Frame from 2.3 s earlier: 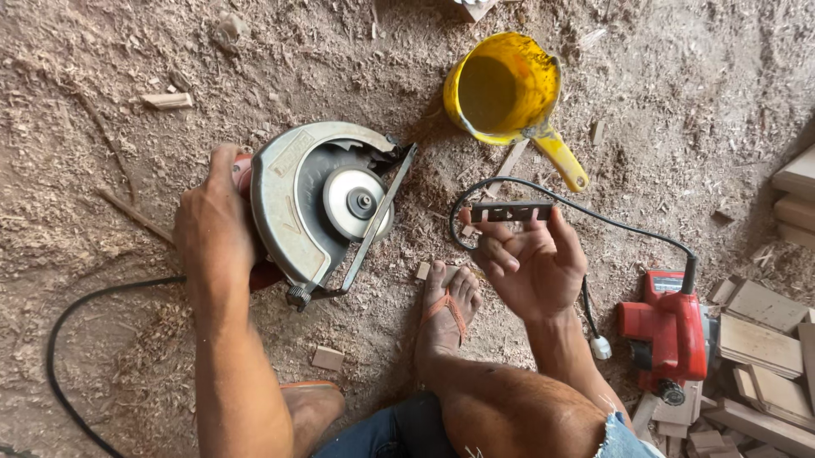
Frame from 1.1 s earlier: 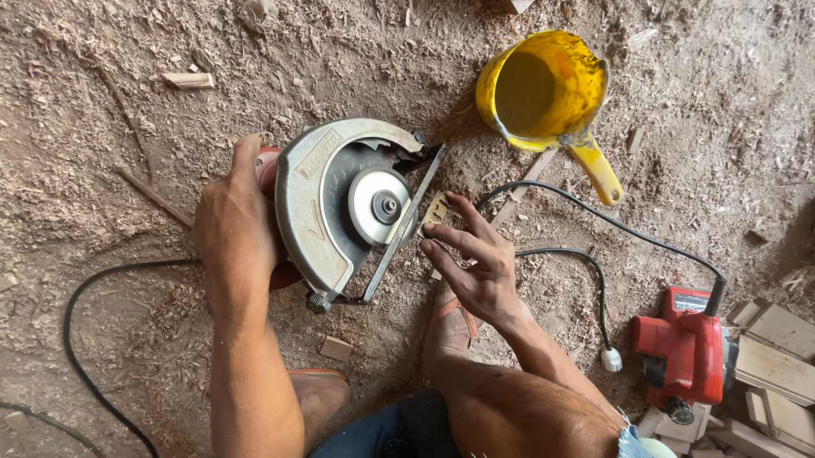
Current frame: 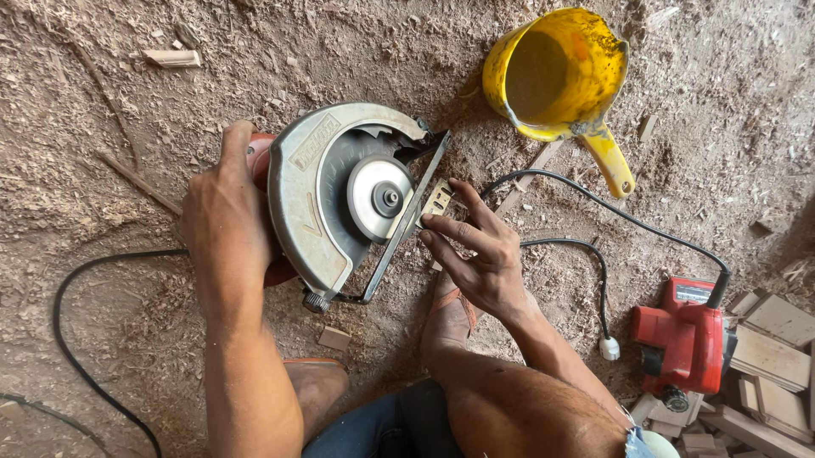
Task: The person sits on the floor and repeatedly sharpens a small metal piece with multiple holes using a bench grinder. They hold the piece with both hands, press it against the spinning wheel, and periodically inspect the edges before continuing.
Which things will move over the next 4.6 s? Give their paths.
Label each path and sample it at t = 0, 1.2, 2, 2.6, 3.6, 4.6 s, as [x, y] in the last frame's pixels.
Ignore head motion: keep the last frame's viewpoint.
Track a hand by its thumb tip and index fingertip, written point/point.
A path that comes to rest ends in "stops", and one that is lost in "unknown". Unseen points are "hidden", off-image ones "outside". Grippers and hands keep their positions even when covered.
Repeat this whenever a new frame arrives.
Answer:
small slotted metal planer blade: [436, 204] [431, 211] [428, 216] [425, 222] [421, 229] [416, 236]
left hand: [234, 159]/[247, 124] [240, 158]/[247, 125] [238, 162]/[246, 124] [239, 152]/[248, 122] [240, 150]/[251, 116] [244, 142]/[251, 110]
right hand: [425, 243]/[426, 220] [420, 253]/[421, 231] [418, 259]/[417, 236] [415, 262]/[415, 240] [410, 271]/[412, 248] [408, 280]/[409, 257]

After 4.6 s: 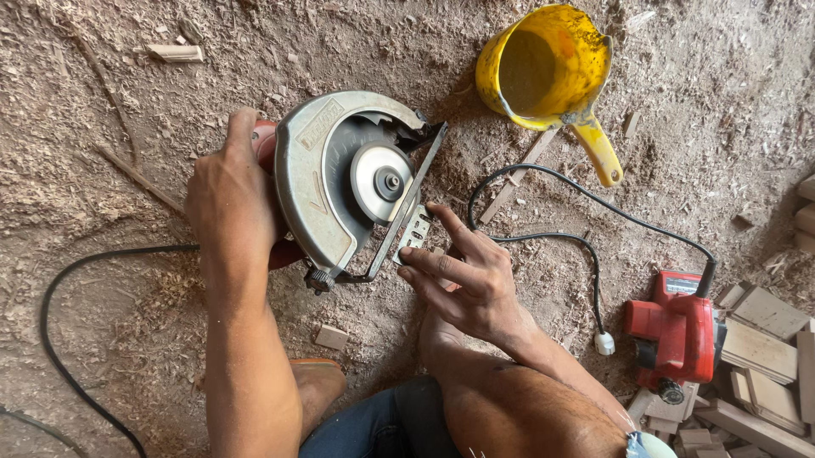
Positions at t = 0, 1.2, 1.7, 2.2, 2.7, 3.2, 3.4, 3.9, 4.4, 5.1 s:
red and grey circular saw with grinding wheel: [346, 190] [349, 180] [366, 177] [373, 180] [373, 214] stops
small slotted metal planer blade: [413, 233] [479, 271] [576, 258] [578, 277] [596, 287] [671, 283] [678, 297] [710, 292] [705, 289] outside
left hand: [243, 145]/[250, 114] [239, 119]/[242, 108] [216, 75]/[249, 107] [215, 54]/[234, 66] [137, 26]/outside [624, 344]/[609, 289] [683, 358]/[631, 319] [719, 355]/[714, 333] [706, 344]/[700, 333] outside
right hand: [405, 277]/[406, 253] [536, 287]/[506, 279] [619, 255]/[577, 251] [625, 276]/[602, 264] [644, 295]/[605, 284] [719, 333]/[692, 282] [704, 362]/[693, 300] [690, 360]/[699, 304] [686, 354]/[699, 299] outside

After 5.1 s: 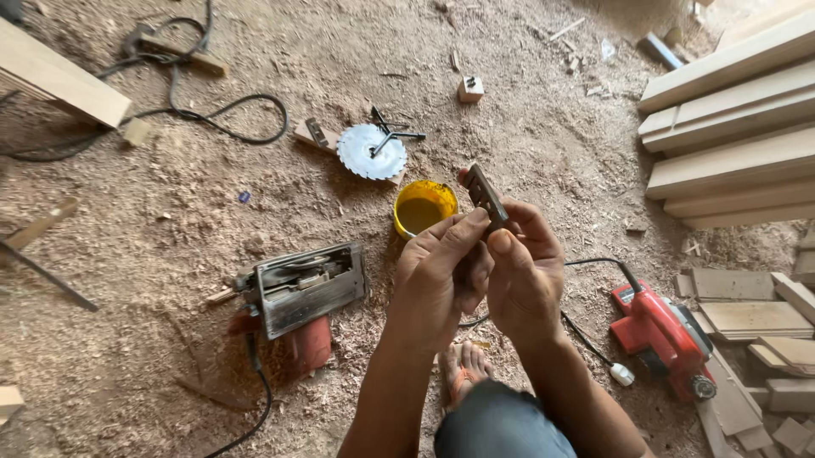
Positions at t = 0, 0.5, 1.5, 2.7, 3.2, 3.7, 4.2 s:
small slotted metal planer blade: [485, 196] [457, 211] [457, 225] [495, 229] [497, 249] stops
left hand: [472, 215]/[488, 238] [440, 225]/[450, 235] [438, 245]/[453, 258] [496, 281]/[490, 264] [526, 307]/[517, 292] stops
right hand: [506, 238]/[496, 204] [474, 254]/[465, 218] [474, 271]/[465, 230] [536, 208]/[516, 216] [510, 221]/[488, 233] [509, 222]/[487, 237] [507, 223]/[484, 240]

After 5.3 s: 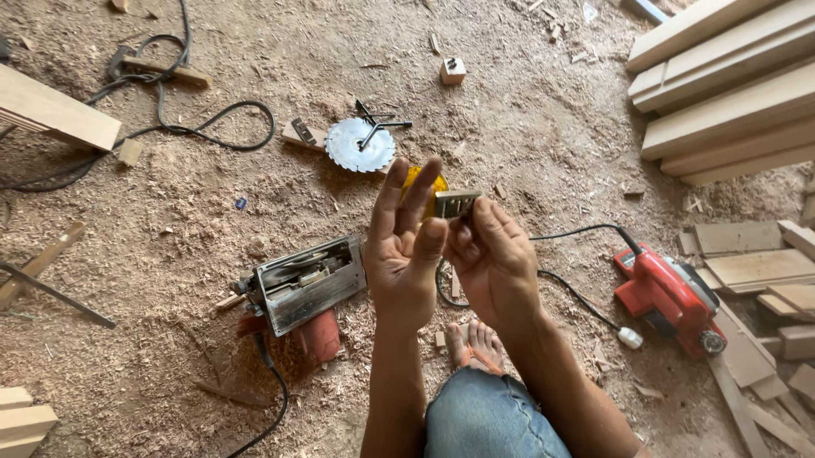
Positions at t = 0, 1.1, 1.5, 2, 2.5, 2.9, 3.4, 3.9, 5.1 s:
small slotted metal planer blade: [457, 204] [469, 207] [440, 226] [415, 220] [412, 222] [406, 224] [401, 229] [405, 233] [421, 187]
small slotted metal planer blade: [303, 131] [303, 131] [303, 131] [303, 131] [303, 131] [303, 131] [303, 131] [303, 131] [283, 145]
left hand: [438, 228]/[402, 168] [436, 223]/[407, 184] [405, 239]/[380, 208] [404, 237]/[388, 204] [407, 241]/[384, 216] [408, 241]/[382, 218] [401, 244]/[377, 219] [405, 246]/[378, 219] [293, 147]/[297, 160]
right hand: [488, 206]/[465, 209] [502, 207]/[484, 211] [472, 223]/[461, 223] [427, 229]/[428, 226] [421, 233]/[422, 231] [416, 235]/[418, 236] [414, 241]/[409, 227] [419, 239]/[402, 230] [435, 183]/[423, 180]

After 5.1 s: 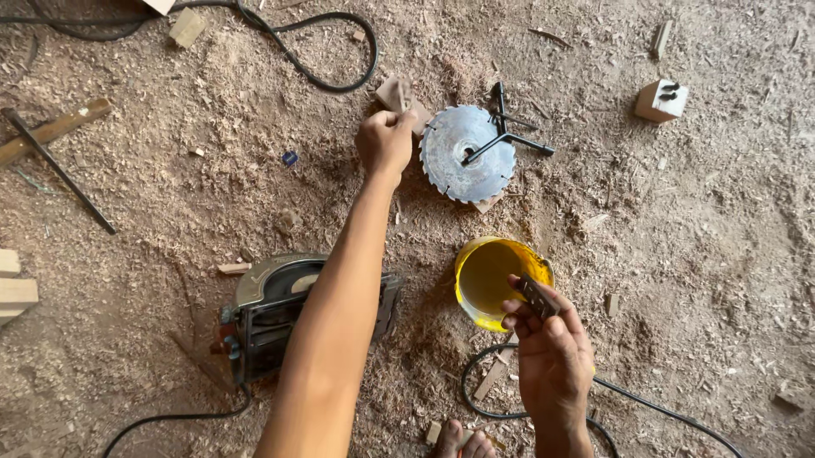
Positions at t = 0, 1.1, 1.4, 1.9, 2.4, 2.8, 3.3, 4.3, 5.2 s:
small slotted metal planer blade: [536, 298] [446, 302] [404, 333] [396, 343] [410, 340] [422, 332] [427, 328] [434, 321] [484, 307]
small slotted metal planer blade: [401, 98] [468, 386] hidden hidden hidden hidden hidden hidden [394, 195]
left hand: [411, 109]/[408, 126] outside outside outside outside outside outside outside [409, 207]/[393, 180]
right hand: [559, 319]/[543, 280] [459, 317]/[451, 286] [424, 335]/[409, 334] [416, 345]/[398, 347] [429, 350]/[412, 327] [447, 339]/[422, 339] [450, 339]/[427, 332] [453, 334]/[439, 315] [505, 333]/[483, 297]

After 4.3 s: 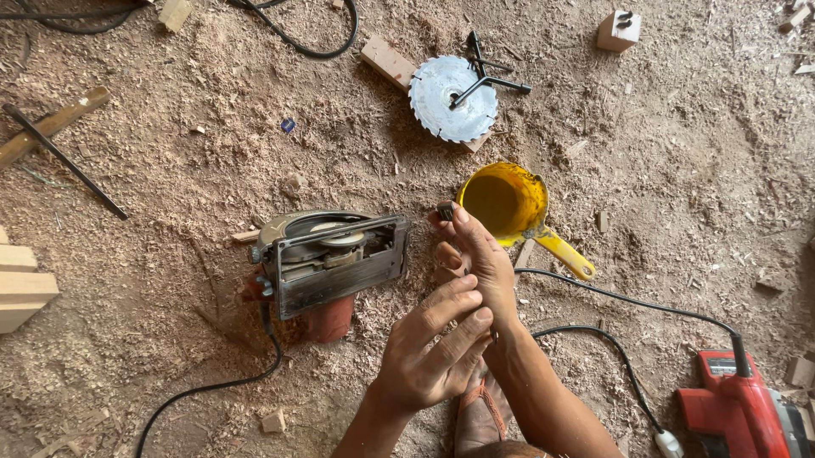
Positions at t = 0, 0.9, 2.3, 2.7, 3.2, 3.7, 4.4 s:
small slotted metal planer blade: [446, 212] [488, 190] [437, 268] [416, 290] [406, 308] [400, 318] [439, 293]
small slotted metal planer blade: hidden [392, 117] [368, 83] stops
left hand: [494, 339]/[489, 316] [408, 120]/[390, 99] [432, 273]/[424, 243] [407, 297]/[395, 265] [403, 315]/[382, 295] [397, 325]/[364, 317] [384, 317]/[365, 301]
right hand: [465, 216]/[449, 210] [510, 201]/[485, 189] [450, 275]/[430, 246] [432, 300]/[414, 265] [426, 315]/[406, 275] [425, 324]/[405, 284] [437, 328]/[447, 282]

